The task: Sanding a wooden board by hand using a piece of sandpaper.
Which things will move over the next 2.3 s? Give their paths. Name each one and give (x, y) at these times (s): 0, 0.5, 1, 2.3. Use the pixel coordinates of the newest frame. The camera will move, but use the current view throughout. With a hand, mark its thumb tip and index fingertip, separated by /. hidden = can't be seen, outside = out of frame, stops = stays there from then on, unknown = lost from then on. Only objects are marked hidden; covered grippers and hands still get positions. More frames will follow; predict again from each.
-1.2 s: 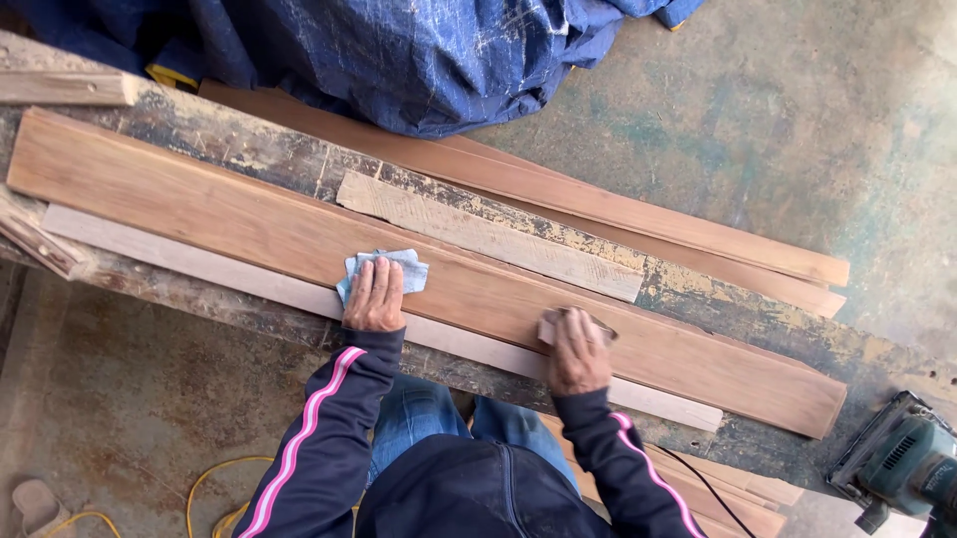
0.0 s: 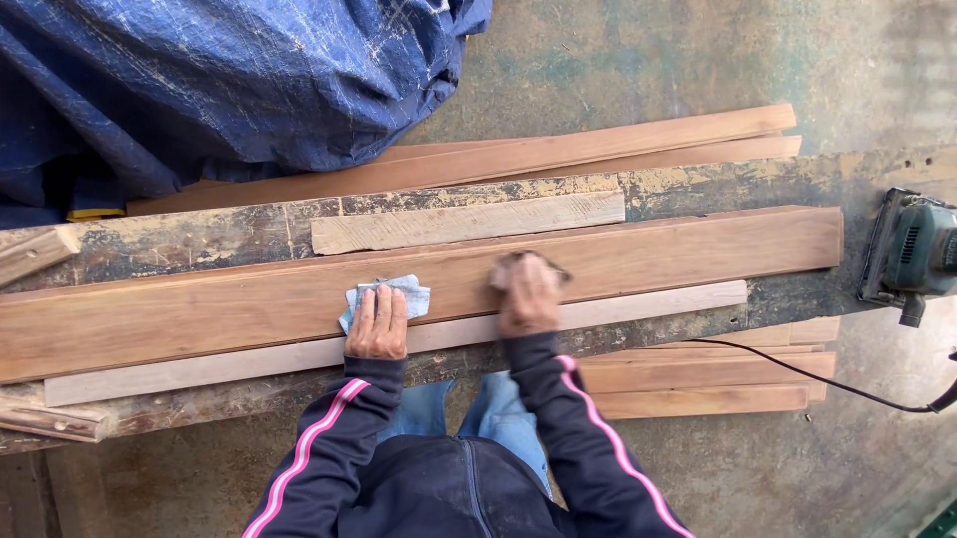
folded brown sandpaper: (528, 272) (544, 288) (592, 289) (576, 302)
right hand: (520, 291)/(519, 263) (536, 304)/(536, 277) (580, 303)/(587, 281) (580, 313)/(586, 284)

